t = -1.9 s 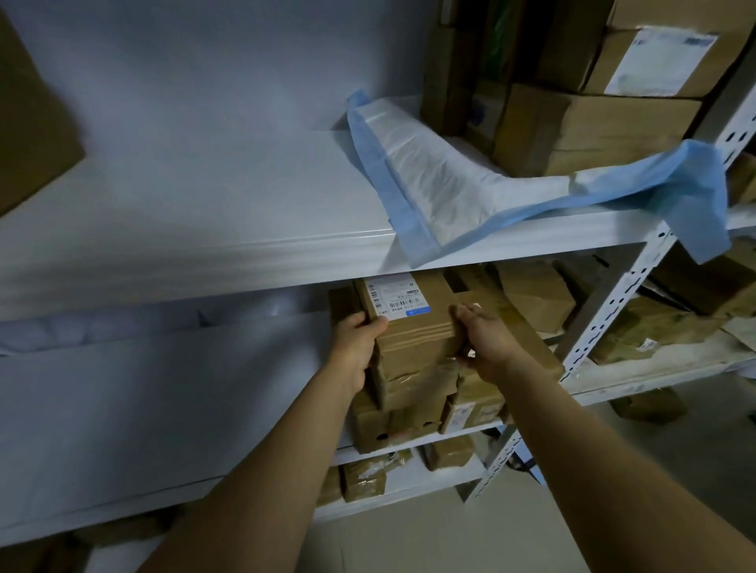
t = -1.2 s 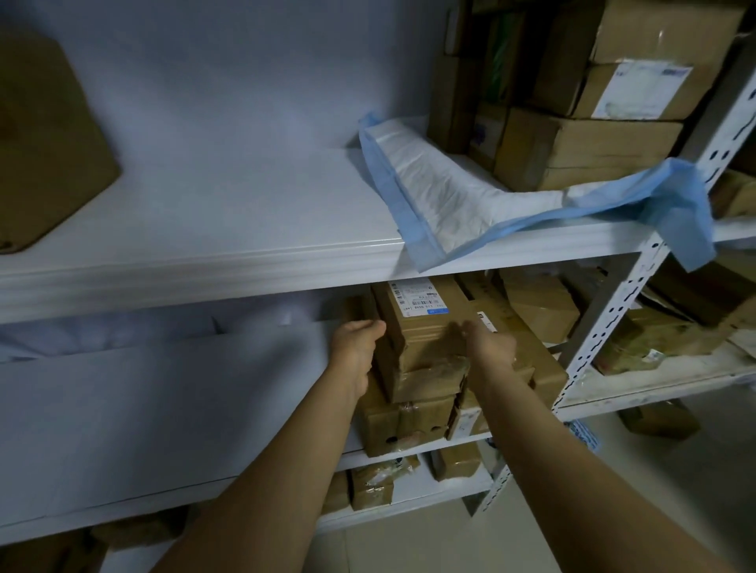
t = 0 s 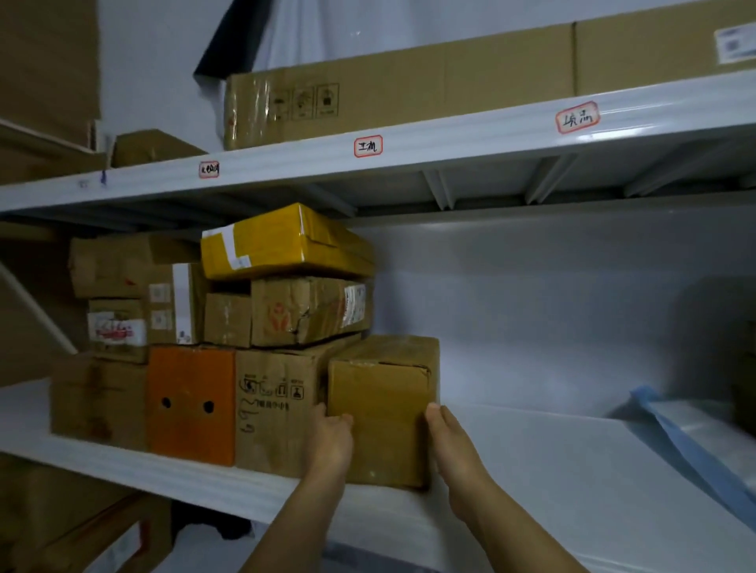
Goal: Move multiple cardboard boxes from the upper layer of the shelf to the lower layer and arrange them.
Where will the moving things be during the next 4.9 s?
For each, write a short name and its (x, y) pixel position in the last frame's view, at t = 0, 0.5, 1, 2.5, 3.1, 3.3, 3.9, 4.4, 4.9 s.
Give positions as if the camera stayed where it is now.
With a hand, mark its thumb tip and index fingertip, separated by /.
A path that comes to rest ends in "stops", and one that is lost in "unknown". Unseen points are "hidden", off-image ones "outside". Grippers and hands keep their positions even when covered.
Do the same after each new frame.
tan taped box with green print: (384, 408) (420, 423) (447, 430) outside outside outside outside stops
left hand: (347, 412)/(336, 409) (356, 352)/(376, 383) (371, 430)/(385, 441) outside outside outside outside (214, 300)/(172, 267) (256, 267)/(248, 217)
right hand: (432, 396)/(428, 394) (495, 362)/(472, 381) (491, 463)/(480, 467) outside outside outside (393, 571)/outside (337, 276)/(325, 299) (332, 236)/(316, 271)

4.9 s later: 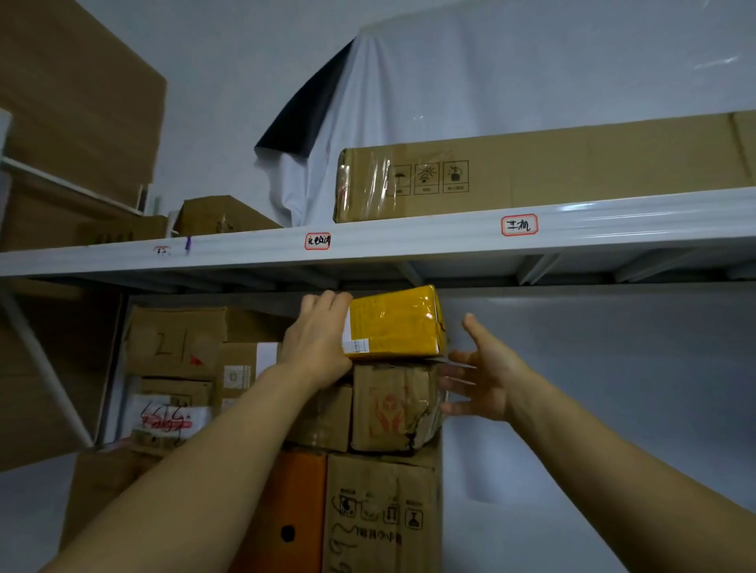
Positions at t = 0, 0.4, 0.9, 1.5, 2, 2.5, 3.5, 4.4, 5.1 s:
yellow box with white label: (390, 324) (427, 326) (483, 343) (524, 381) (547, 412) (725, 534) hidden outside outside
worn brown box with red logo: (396, 405) (396, 405) (412, 408) (443, 414) (464, 423) (521, 490) hidden outside outside
left hand: (358, 351)/(351, 293) (385, 335)/(388, 277) (403, 345)/(366, 344) (443, 340)/(449, 374) (492, 383)/(477, 405) (545, 507)/(502, 479) unknown
right hand: (458, 319)/(438, 360) (484, 277)/(451, 332) (542, 335)/(507, 349) (575, 387)/(538, 388) (607, 429)/(571, 422) outside unknown

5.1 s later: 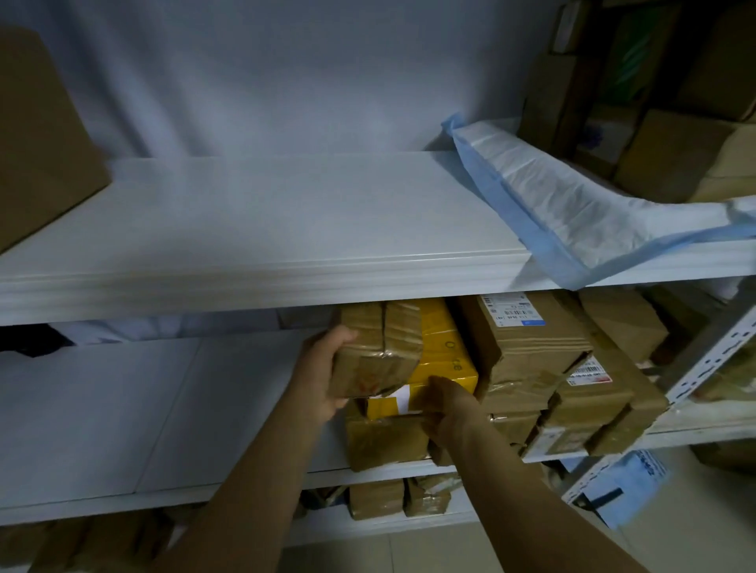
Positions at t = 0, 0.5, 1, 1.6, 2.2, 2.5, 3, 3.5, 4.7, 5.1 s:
brown box with white and blue shipping label: (524, 343) (514, 338) (506, 346) (507, 342) (517, 334) stops
yellow box with white label: (431, 366) (408, 380) stops
worn brown box with red logo: (376, 348) (449, 335) (442, 336) stops
left hand: (359, 333)/(364, 341) (444, 305)/(443, 324) (419, 319)/(430, 338) (390, 310)/(382, 321) (204, 356)/(207, 362) outside outside outside unknown
right hand: (425, 373)/(432, 390) (547, 325)/(560, 324) (513, 320)/(551, 318) (515, 319)/(543, 308) (321, 334)/(319, 332) (58, 278)/(49, 295) outside outside outside outside

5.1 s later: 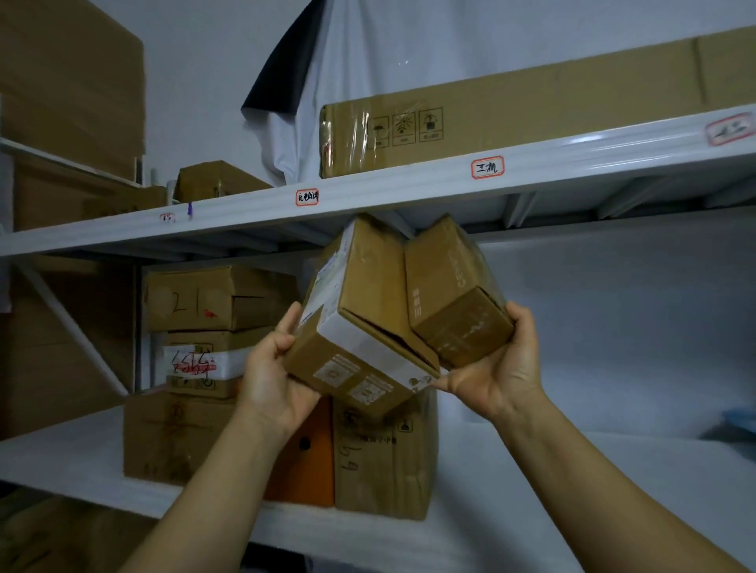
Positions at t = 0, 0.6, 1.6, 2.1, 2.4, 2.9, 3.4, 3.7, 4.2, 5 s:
brown box with white tape and QR codes: (358, 319) (462, 493) outside hidden hidden hidden outside outside outside outside
small narrow brown box: (455, 292) (670, 496) outside hidden hidden hidden outside outside outside outside
left hand: (298, 337)/(306, 304) (491, 569)/(409, 489) unknown
right hand: (495, 300)/(451, 296) outside/(652, 493) unknown

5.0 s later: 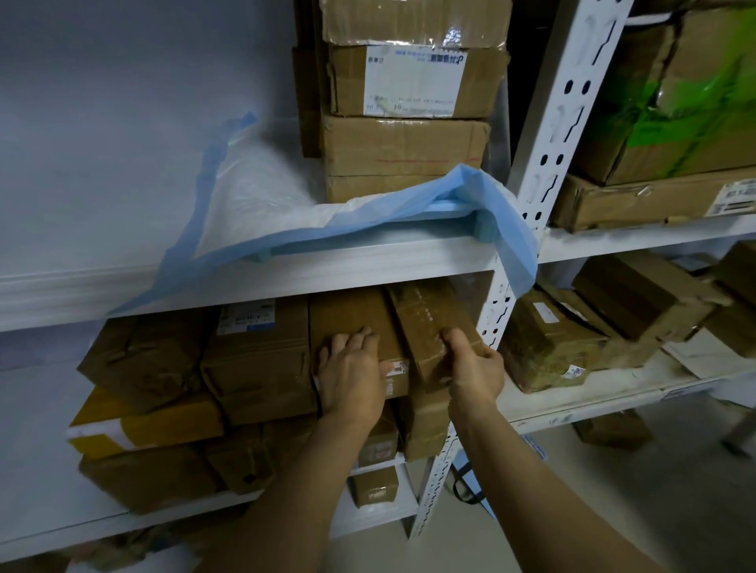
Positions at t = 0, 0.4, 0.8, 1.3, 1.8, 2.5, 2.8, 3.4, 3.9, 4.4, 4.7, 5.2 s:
small narrow brown box: (435, 331) (426, 344) (427, 343) (410, 363) hidden hidden hidden hidden hidden hidden hidden hidden
left hand: (388, 355)/(377, 322) (390, 356)/(376, 326) (383, 357)/(377, 326) (219, 400)/(229, 410) outside unknown
right hand: (448, 330)/(467, 343) (438, 350)/(458, 379) (433, 355)/(458, 386) (324, 373)/(296, 386) outside outside outside outside unknown

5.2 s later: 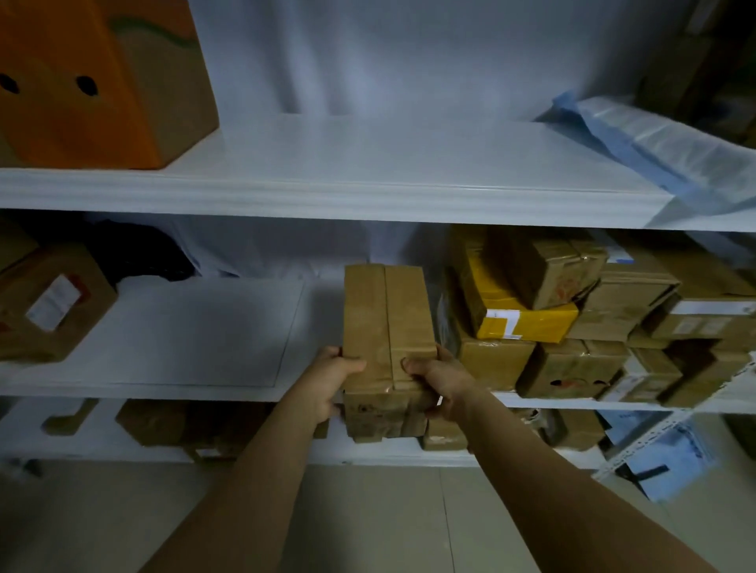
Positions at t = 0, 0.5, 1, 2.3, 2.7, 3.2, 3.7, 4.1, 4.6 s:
brown box with black handling symbols: (389, 348) (406, 334) (419, 317) hidden hidden hidden (329, 364) stops
orange box with two holes: (100, 83) (100, 83) (100, 83) (100, 83) (67, 76) (120, 79) (115, 106) (52, 264) (185, 362)
left hand: (366, 361)/(360, 356) (393, 342)/(378, 336) (407, 326)/(391, 317) outside outside outside/(25, 41) outside/(10, 74) outside (150, 376)/(155, 381)
right hand: (400, 362)/(412, 345) (411, 353)/(420, 359) (428, 334)/(426, 350) (125, 110)/(146, 118) (85, 83)/(124, 69) (180, 2)/(184, 53) (164, 36)/(154, 76) (104, 277)/(126, 219) (224, 363)/(221, 349)

